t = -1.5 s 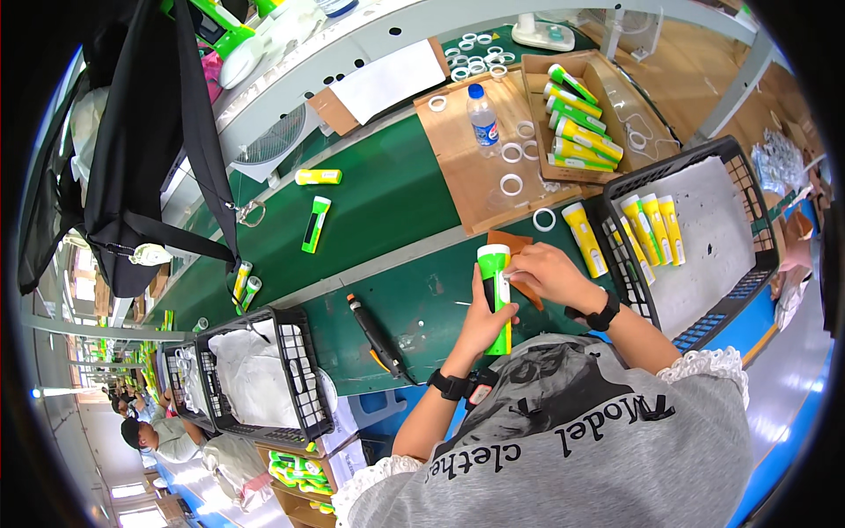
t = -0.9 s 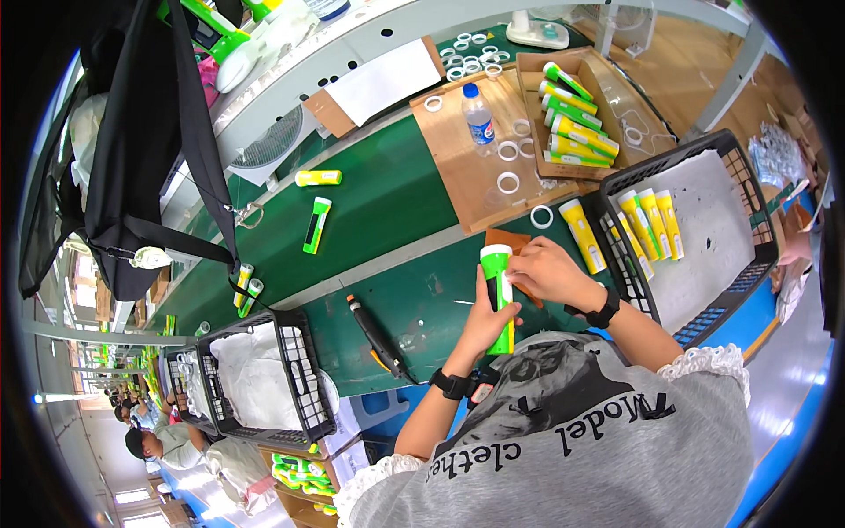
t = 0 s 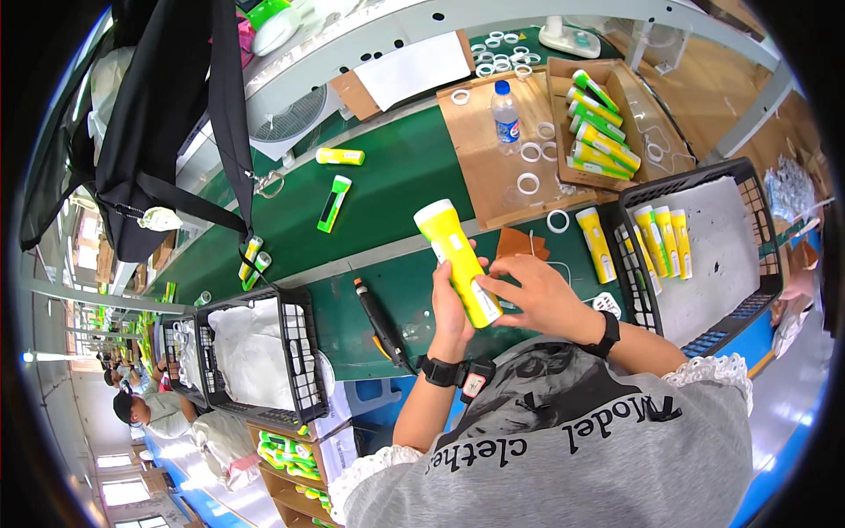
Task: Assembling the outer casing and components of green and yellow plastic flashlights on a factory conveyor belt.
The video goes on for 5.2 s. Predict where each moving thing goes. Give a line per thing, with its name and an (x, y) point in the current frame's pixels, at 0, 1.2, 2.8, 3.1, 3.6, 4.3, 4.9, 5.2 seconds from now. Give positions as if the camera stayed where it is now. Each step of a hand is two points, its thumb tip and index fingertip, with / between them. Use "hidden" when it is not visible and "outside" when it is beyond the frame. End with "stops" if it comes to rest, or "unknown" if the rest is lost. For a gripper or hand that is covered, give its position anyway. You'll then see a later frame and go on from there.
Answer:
green and yellow flashlight: (458, 264) (483, 271) (491, 259) (576, 294) (666, 246) (649, 237) stops
green and yellow flashlight: (334, 203) (334, 203) (334, 203) (334, 203) (334, 203) (330, 172) (480, 222) (460, 249)
left hand: (440, 257)/(464, 241) (468, 281)/(485, 244) (482, 250)/(490, 245) (501, 270)/(491, 234) (361, 226)/(340, 209) (373, 224)/(356, 227) (467, 259)/(485, 262) (477, 241)/(487, 241)
right hand: (500, 321)/(484, 279) (503, 322)/(516, 275) (513, 292)/(519, 247) (583, 276)/(594, 248) (664, 284)/(680, 260) (656, 251)/(659, 237) (488, 262)/(502, 232) (492, 308)/(497, 264)

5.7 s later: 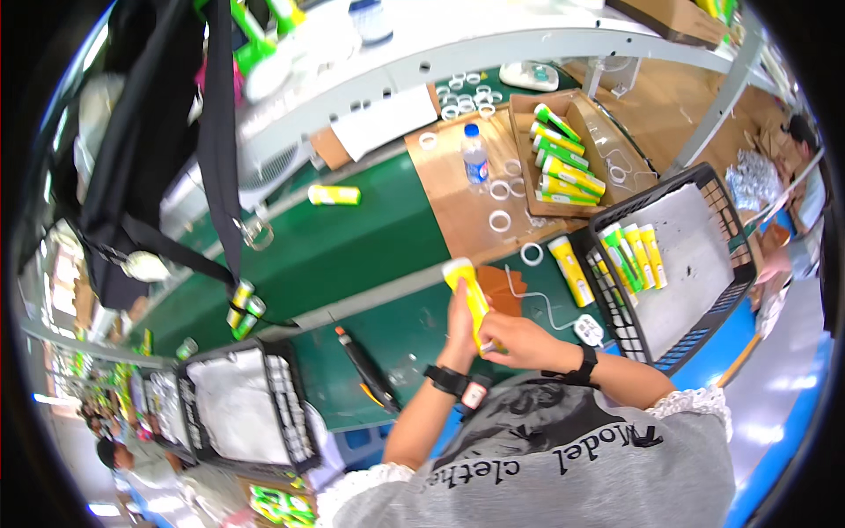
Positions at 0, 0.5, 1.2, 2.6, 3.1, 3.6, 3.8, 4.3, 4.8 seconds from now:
green and yellow flashlight: (471, 305) (458, 312) (446, 300) hidden hidden hidden hidden hidden hidden
green and yellow flashlight: (334, 195) (334, 195) (334, 195) (334, 195) (334, 195) (419, 275) (462, 289) (475, 311) (450, 298)
left hand: (458, 280)/(480, 287) (453, 278)/(461, 277) (453, 283)/(456, 278) (464, 510)/(461, 512) (440, 496)/(432, 501) (425, 295)/(429, 294) (463, 280)/(469, 279) (466, 293)/(474, 292) (435, 273)/(452, 277)
right hand: (492, 363)/(487, 341) (522, 380)/(511, 380) (482, 326)/(475, 305) (329, 140)/(327, 127) (371, 188)/(368, 175) (438, 291)/(436, 283) (483, 327)/(473, 287) (493, 360)/(496, 329) (513, 377)/(512, 374)

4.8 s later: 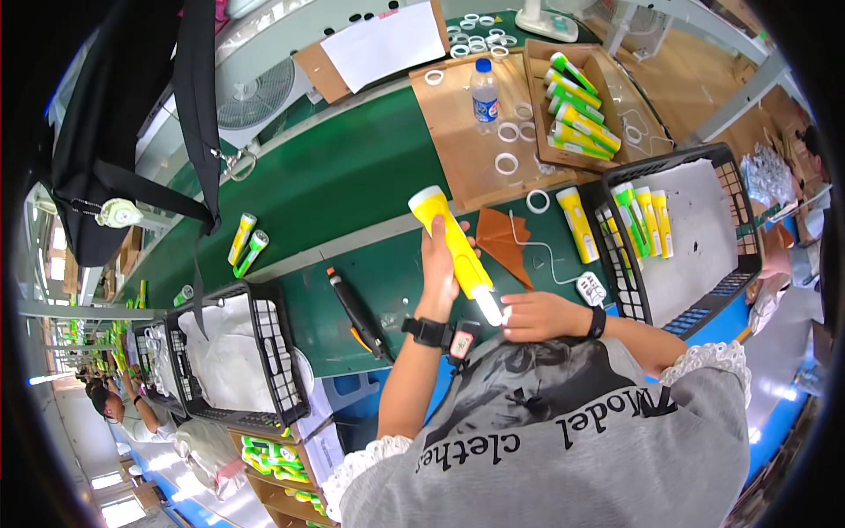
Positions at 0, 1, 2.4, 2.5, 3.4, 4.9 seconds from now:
green and yellow flashlight: (453, 246) (473, 268) (436, 254) (438, 254) (422, 298) (452, 307)
white charging cable: (547, 248) (513, 223) (554, 270) (521, 247) (534, 254) (534, 254)
small metal tool: hidden hidden hidden hidden (534, 252) (481, 294)
left hand: (437, 218)/(455, 224) (476, 271)/(474, 252) (461, 279)/(410, 241) (463, 278)/(411, 241) (396, 287)/(431, 261) (477, 311)/(466, 293)
right hand: (514, 336)/(513, 332) (514, 226)/(507, 215) (536, 224)/(530, 209) (524, 232)/(514, 220) (544, 278)/(542, 266) (490, 300)/(494, 304)

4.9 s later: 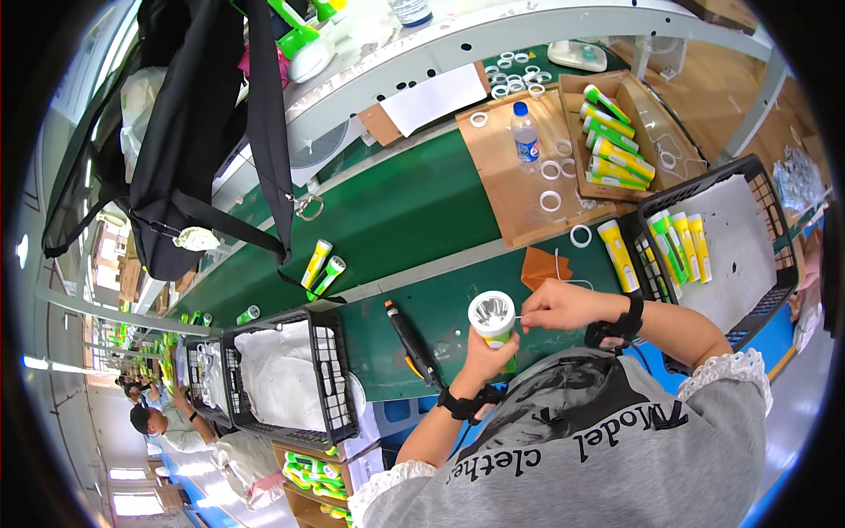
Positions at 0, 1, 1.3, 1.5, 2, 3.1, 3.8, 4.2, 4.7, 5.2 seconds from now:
green and yellow flashlight: (496, 333) (498, 317) (465, 316) (458, 321) (464, 318) (497, 282) (686, 253) (689, 243) stops
green and yellow flashlight: (326, 277) (326, 277) (326, 277) (326, 277) (326, 277) (326, 277) (338, 275) (348, 275) (458, 251) (511, 288)
small metal tool: (520, 318) (512, 291) (525, 288) (512, 314) (517, 302) hidden hidden hidden hidden hidden
left hand: (518, 335)/(508, 319) (502, 302)/(504, 291) (431, 287)/(464, 291) (414, 294)/(452, 288) (425, 289)/(459, 285) (484, 281)/(492, 269) (347, 285)/(340, 267) (363, 278)/(347, 262) (457, 252)/(475, 238) (511, 268)/(522, 272)
right hand: (528, 324)/(532, 328) (532, 293)/(536, 287) (529, 298)/(547, 301) (517, 355)/(531, 328) (532, 311)/(528, 312) (527, 314)/(551, 285) (693, 282)/(705, 273) (706, 250)/(709, 257) (501, 324)/(495, 278) (532, 351)/(533, 312)

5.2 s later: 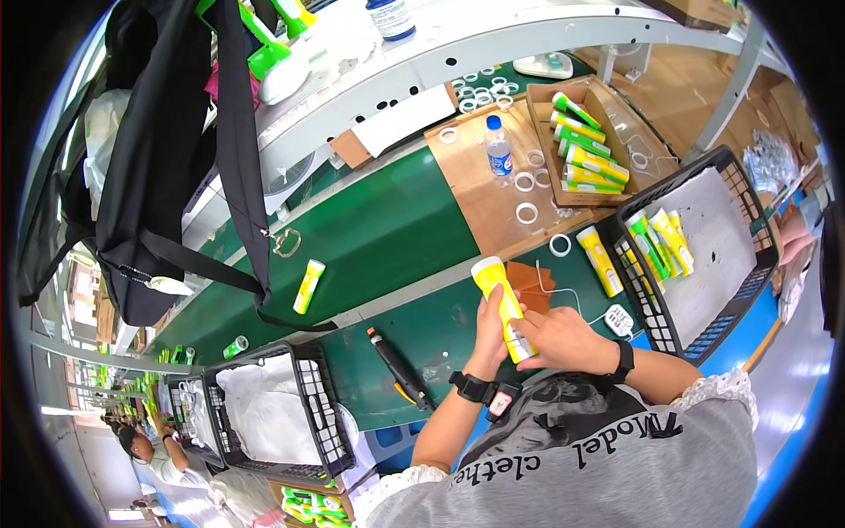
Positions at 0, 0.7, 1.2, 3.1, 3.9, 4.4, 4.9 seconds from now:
green and yellow flashlight: (506, 310) (507, 316) (507, 332) (526, 309) (457, 314) (465, 333) (464, 308)
white charging cable: (568, 290) (568, 290) (550, 289) (539, 298) (523, 288) (574, 292) (574, 292)
left hand: (495, 285)/(506, 287) (503, 290)/(506, 286) (495, 309)/(499, 306) (523, 323)/(480, 279) (436, 307)/(448, 280) (495, 339)/(452, 292) (450, 318)/(454, 274)
right hand: (525, 366)/(522, 327) (545, 365)/(545, 362) (538, 272)/(539, 263) (547, 299)/(544, 291) (536, 294)/(530, 278) (502, 349)/(503, 319) (518, 354)/(505, 308)

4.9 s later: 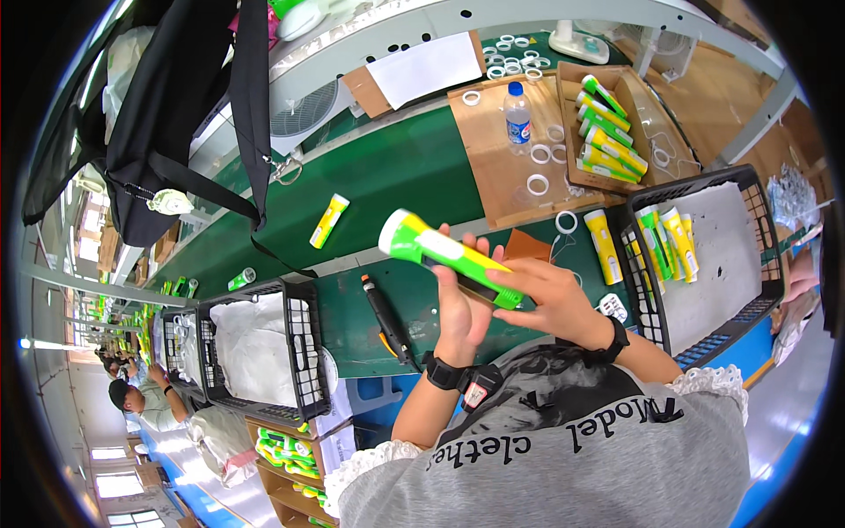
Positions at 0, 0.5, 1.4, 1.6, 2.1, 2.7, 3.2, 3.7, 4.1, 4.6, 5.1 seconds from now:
green and yellow flashlight: (452, 259) (488, 247) (663, 241) stops
green and yellow flashlight: (329, 220) (329, 220) (336, 221) (359, 226) (474, 233) (501, 268) (486, 259) (512, 287) (504, 292) (528, 275) (548, 274)
white charging cable: (570, 271) (570, 271) (570, 271) (570, 271) (570, 271) (570, 271) (570, 271) (570, 271) (581, 305) (546, 258) (556, 259)
left hand: (437, 269)/(451, 228) (498, 273)/(476, 235) (342, 242)/(324, 224) (364, 237)/(353, 224) (487, 242)/(489, 231) (494, 251)/(504, 252) (478, 233)/(492, 237) (512, 266)/(517, 264) (496, 272)/(505, 270) (527, 279)/(520, 257) (551, 300)/(524, 249)
right hand: (503, 319)/(495, 269) (506, 299)/(509, 279) (660, 282)/(672, 251) (659, 253)/(666, 235) (487, 283)/(501, 235) (507, 334)/(514, 293) (536, 356)/(532, 354) (522, 297)/(528, 281) (551, 247)/(553, 243) (547, 261)/(541, 252) (555, 267)/(554, 259)

